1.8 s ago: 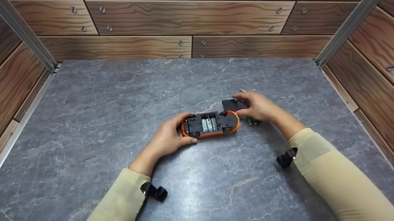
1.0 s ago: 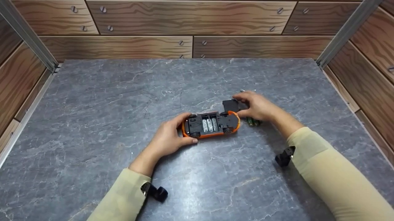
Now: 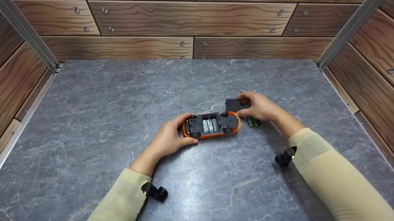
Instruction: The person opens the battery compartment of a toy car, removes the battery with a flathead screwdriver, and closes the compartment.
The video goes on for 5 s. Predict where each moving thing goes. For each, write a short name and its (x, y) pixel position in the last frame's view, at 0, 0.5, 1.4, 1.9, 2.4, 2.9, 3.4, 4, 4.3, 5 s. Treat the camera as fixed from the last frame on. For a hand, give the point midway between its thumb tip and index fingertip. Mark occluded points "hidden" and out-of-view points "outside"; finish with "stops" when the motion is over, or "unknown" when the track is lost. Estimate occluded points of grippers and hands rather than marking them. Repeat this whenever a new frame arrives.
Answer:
black battery cover: (234, 106) (236, 99) (214, 122) (212, 123) stops
right hand: (241, 110) (243, 105) (223, 125) (221, 126) stops

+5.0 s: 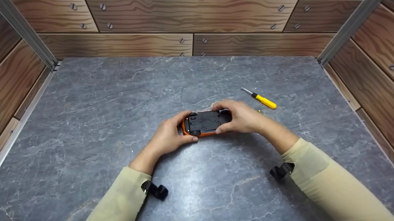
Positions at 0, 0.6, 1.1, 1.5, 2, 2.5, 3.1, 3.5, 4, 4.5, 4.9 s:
black battery cover: (210, 121) (210, 121) (210, 121) (210, 121) (211, 120) (211, 120) (211, 120) (211, 120) (211, 120) (210, 117) (211, 111)
left hand: (201, 127) (201, 128) (202, 127) (202, 128) (201, 127) (201, 127) (194, 132) (194, 132) (194, 130) (194, 127) (193, 124)
right hand: (219, 123) (223, 123) (223, 122) (224, 121) (237, 123) (238, 125) (238, 126) (237, 126) (237, 127) (238, 124) (242, 118)

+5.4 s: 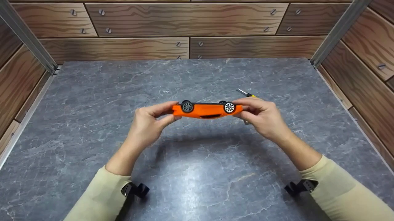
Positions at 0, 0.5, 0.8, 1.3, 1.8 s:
orange toy car: (207, 110) (208, 103) (207, 101) (204, 102) (203, 108)
left hand: (186, 112) (187, 106) (186, 102) (184, 101) (186, 108)
right hand: (238, 112) (239, 108) (239, 102) (235, 104) (231, 111)

